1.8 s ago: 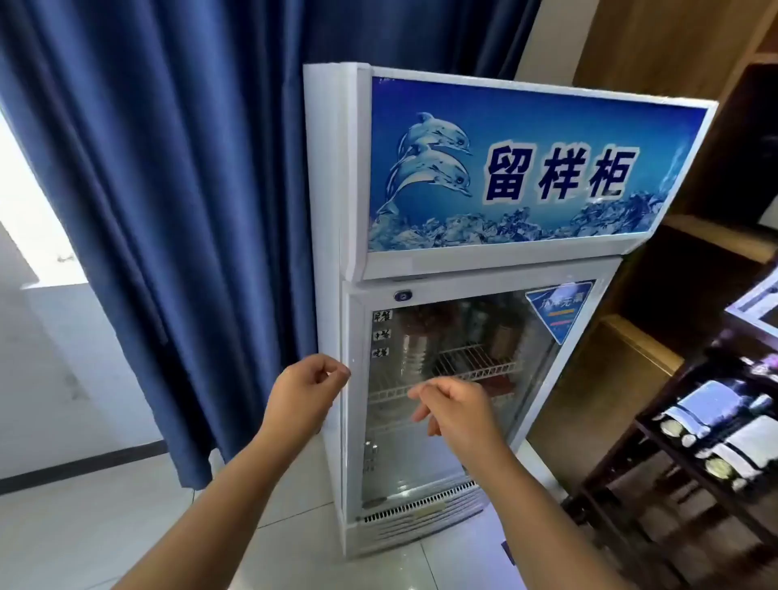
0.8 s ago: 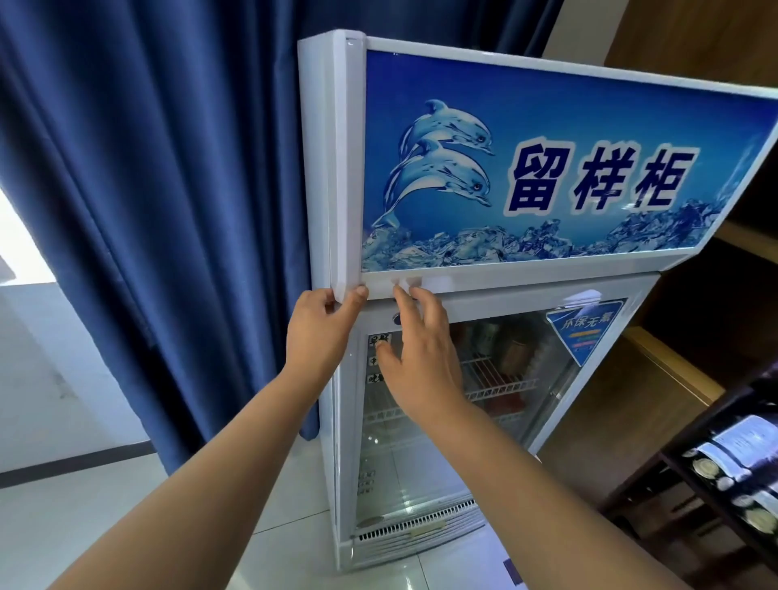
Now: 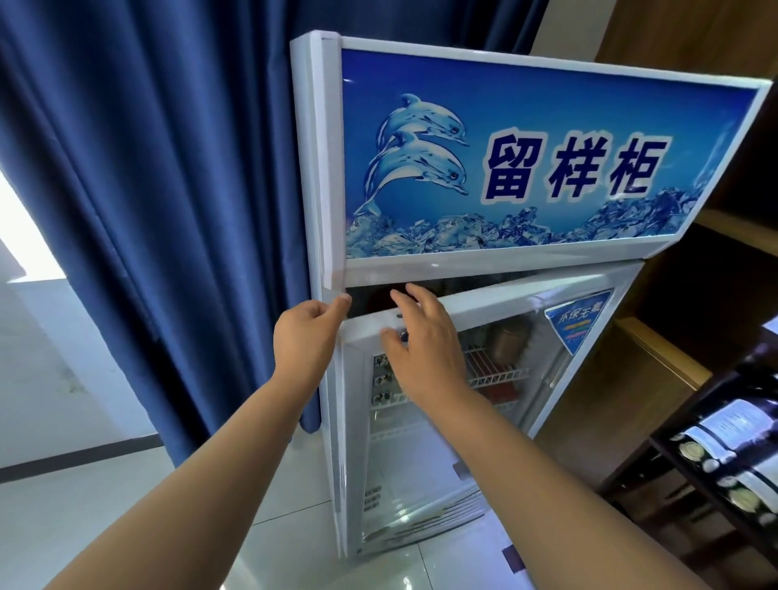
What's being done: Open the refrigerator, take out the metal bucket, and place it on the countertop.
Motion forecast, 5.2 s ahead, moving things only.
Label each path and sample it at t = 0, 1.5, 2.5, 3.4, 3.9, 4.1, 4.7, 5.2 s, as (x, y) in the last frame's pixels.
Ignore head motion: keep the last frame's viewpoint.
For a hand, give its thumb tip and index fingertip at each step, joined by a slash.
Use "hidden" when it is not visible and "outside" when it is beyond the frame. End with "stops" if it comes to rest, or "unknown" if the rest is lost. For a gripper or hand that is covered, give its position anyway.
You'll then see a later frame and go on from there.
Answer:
glass refrigerator door: (468, 426) (691, 553) (646, 443) stops
metal bucket: (415, 354) (415, 354) (415, 354) (414, 353) (427, 352) (442, 358) (479, 413) (473, 489)
red round lid: (421, 321) (421, 321) (421, 321) (419, 312) (435, 308) (450, 312) (491, 354) (481, 425)
left hand: (346, 292)/(333, 331) outside (432, 355)/(428, 360) (394, 317)/(375, 322) (410, 311)/(389, 312) (425, 317)/(406, 315) (442, 358)/(431, 360) (425, 443)/(416, 440)
right hand: (387, 326)/(395, 289) outside (507, 355)/(501, 364) (447, 307)/(441, 306) (463, 310)/(459, 307) (479, 316)/(477, 314) (529, 360)/(522, 353) (513, 407)/(507, 397)

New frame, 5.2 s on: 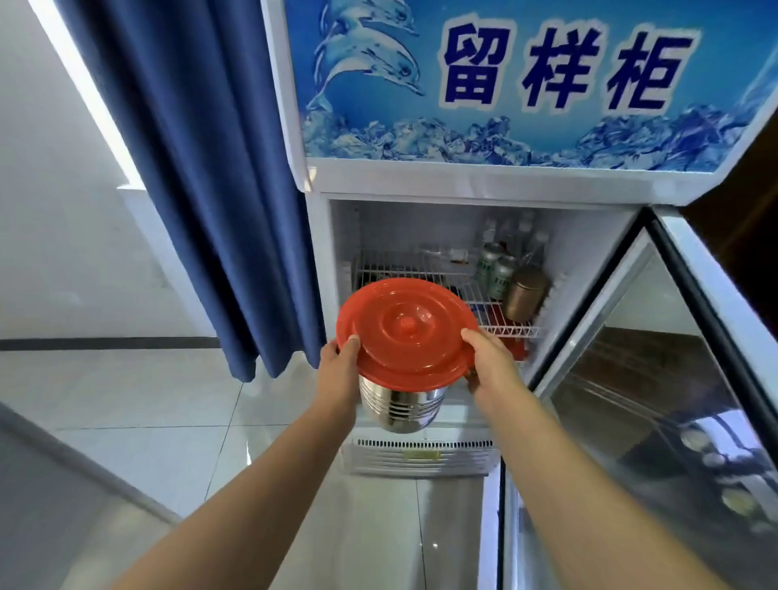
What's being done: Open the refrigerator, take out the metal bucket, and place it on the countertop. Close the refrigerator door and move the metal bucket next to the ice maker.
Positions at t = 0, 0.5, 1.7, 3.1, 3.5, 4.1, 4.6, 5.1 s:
glass refrigerator door: (650, 426) (650, 426) (650, 426) (650, 426) (650, 426) (650, 426) (634, 535) (585, 523)
metal bucket: (402, 394) (275, 411) outside outside stops
red round lid: (407, 330) (252, 343) outside outside stops
left hand: (357, 337)/(356, 337) (179, 345)/(209, 362) outside outside (110, 341)/(130, 322) (605, 450)/(633, 437) outside (751, 499)/(772, 455)
right hand: (460, 331)/(465, 325) (315, 330)/(319, 331) outside outside (189, 343)/(156, 340) outside outside outside/(770, 469)

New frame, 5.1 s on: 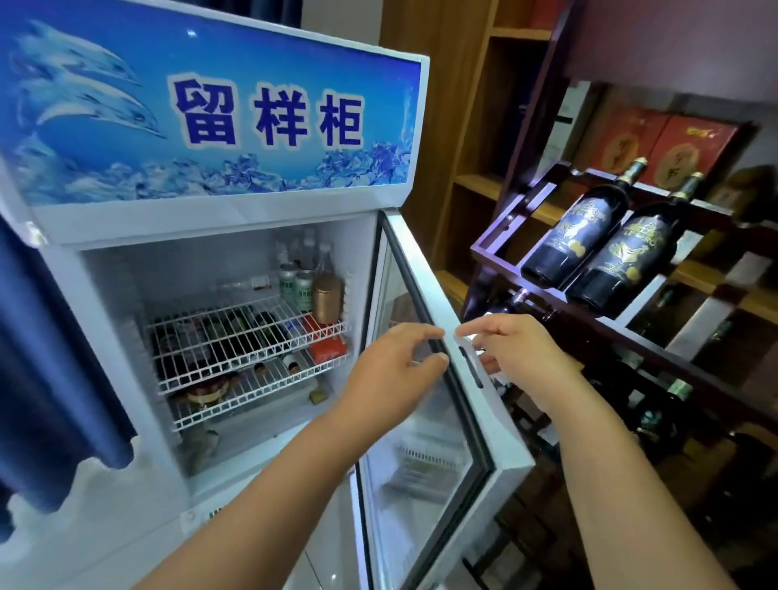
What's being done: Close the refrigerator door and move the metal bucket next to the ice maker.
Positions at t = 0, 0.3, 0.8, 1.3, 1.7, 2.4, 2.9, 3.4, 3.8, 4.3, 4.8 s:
glass refrigerator door: (413, 444) (357, 438) (250, 372) (207, 335) (196, 325) (177, 342) (177, 342) (177, 342) hidden hidden hidden
left hand: (446, 353)/(450, 328) (380, 361)/(384, 327) (167, 345)/(185, 299) (63, 285)/(33, 261) (43, 262)/(29, 262) (44, 263)/(34, 267) outside outside unknown
right hand: (485, 336)/(455, 337) (387, 333)/(364, 331) (237, 297)/(221, 281) (172, 270)/(171, 243) (158, 267)/(152, 253) (134, 273)/(122, 258) (36, 298)/(8, 298) outside unknown

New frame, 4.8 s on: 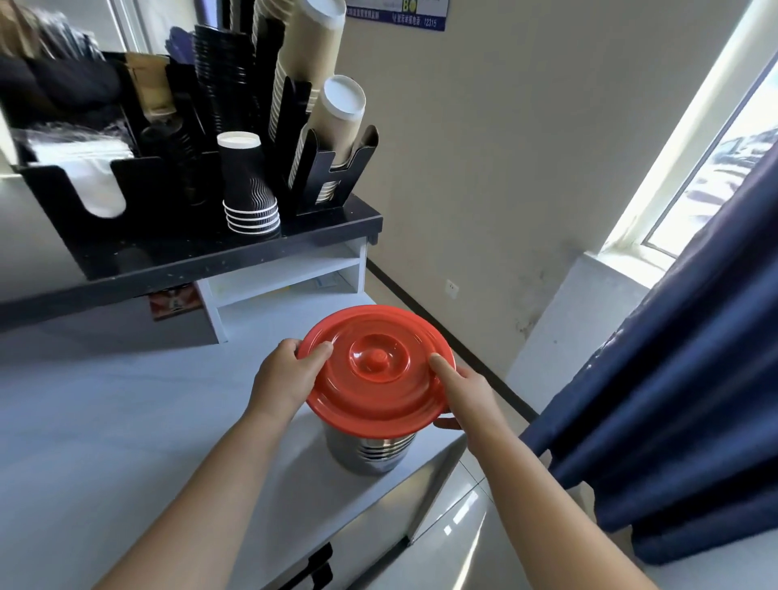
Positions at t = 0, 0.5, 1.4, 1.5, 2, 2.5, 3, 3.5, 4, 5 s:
metal bucket: (371, 442) (358, 486) outside outside hidden hidden hidden hidden hidden hidden
red round lid: (377, 366) (351, 398) outside outside hidden hidden hidden hidden hidden hidden
left hand: (327, 339)/(317, 353) (300, 382)/(283, 397) unknown
right hand: (432, 357)/(430, 374) (407, 371)/(404, 393) outside outside unknown

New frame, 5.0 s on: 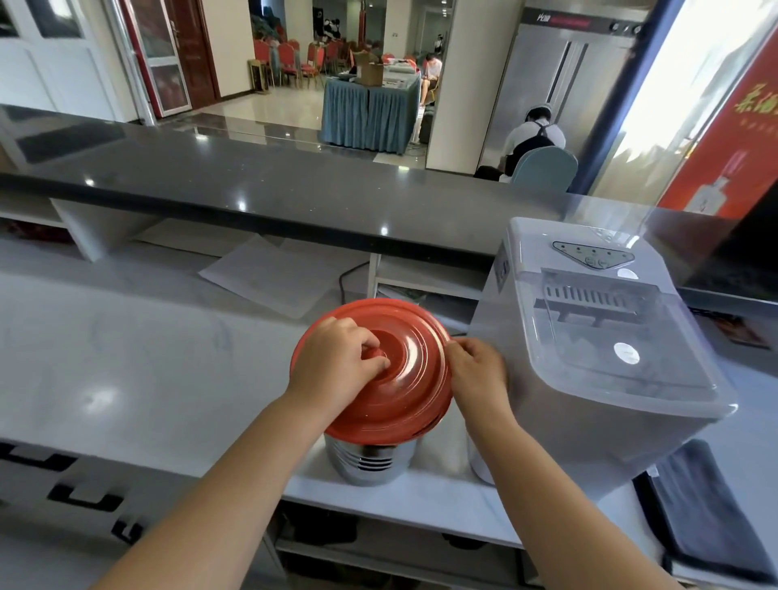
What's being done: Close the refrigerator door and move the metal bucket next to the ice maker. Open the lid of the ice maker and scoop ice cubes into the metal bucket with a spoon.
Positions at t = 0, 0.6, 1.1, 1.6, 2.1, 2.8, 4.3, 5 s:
red round lid: (374, 367) (283, 269) (232, 300) (255, 376) (260, 384) (253, 380) stops
clear ice maker lid: (611, 337) (611, 337) (611, 337) (611, 337) (611, 337) (611, 337) (646, 310) (637, 222)
left hand: (391, 354)/(380, 338) (245, 249)/(267, 253) (184, 322)/(195, 310) (214, 400)/(219, 385) (196, 393)/(209, 399) (422, 340)/(425, 320) (647, 346)/(575, 273) (573, 265)/(549, 217)
right hand: (450, 349)/(435, 361) (326, 276)/(325, 264) (269, 337)/(252, 326) (348, 307)/(335, 301) (368, 324)/(353, 320) (443, 322)/(430, 313) outside (723, 285)/(728, 247)

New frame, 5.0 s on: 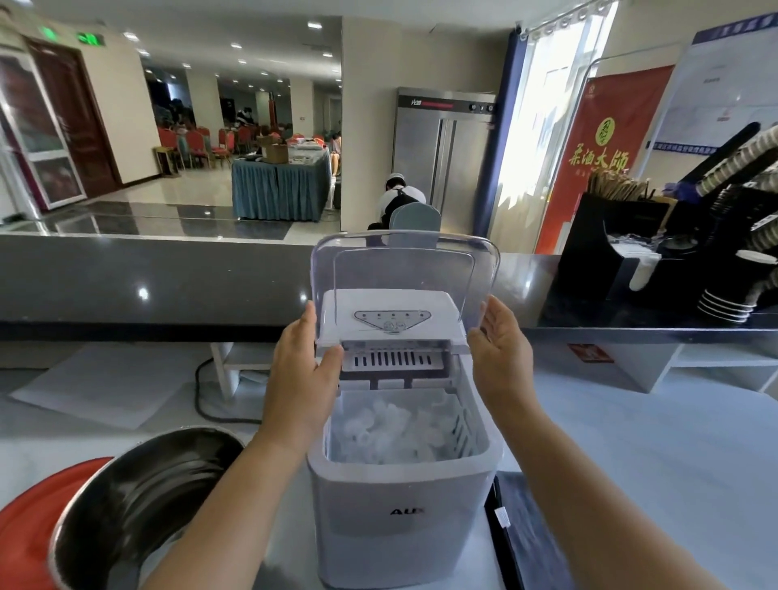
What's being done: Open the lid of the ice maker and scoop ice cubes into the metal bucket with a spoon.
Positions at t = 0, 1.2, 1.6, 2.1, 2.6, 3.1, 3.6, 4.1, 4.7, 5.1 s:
metal bucket: (146, 523) (146, 523) (146, 523) (146, 523) (146, 523) (146, 523) (191, 505) (205, 523) (207, 552) (221, 550)
white plastic ice scoop: (173, 558) (173, 558) (173, 558) (173, 558) (166, 567) (161, 507) (213, 416) (271, 389) (365, 401) (440, 402)
left hand: (335, 340)/(310, 296) (293, 355)/(294, 329) (160, 400)/(173, 392) (122, 441)/(137, 426) (139, 445)/(129, 446) (151, 435)/(141, 446) (163, 437)/(147, 450) (151, 464)/(142, 478) (140, 510)/(137, 508) (165, 474)/(138, 453)
right hand: (474, 336)/(467, 302) (408, 343)/(393, 334) (193, 428)/(175, 436) (160, 549)/(179, 525) (195, 561)/(191, 536) (191, 479)/(178, 473) (256, 401)/(222, 399) (311, 383)/(277, 370) (406, 396)/(380, 379) (473, 380)/(451, 368)

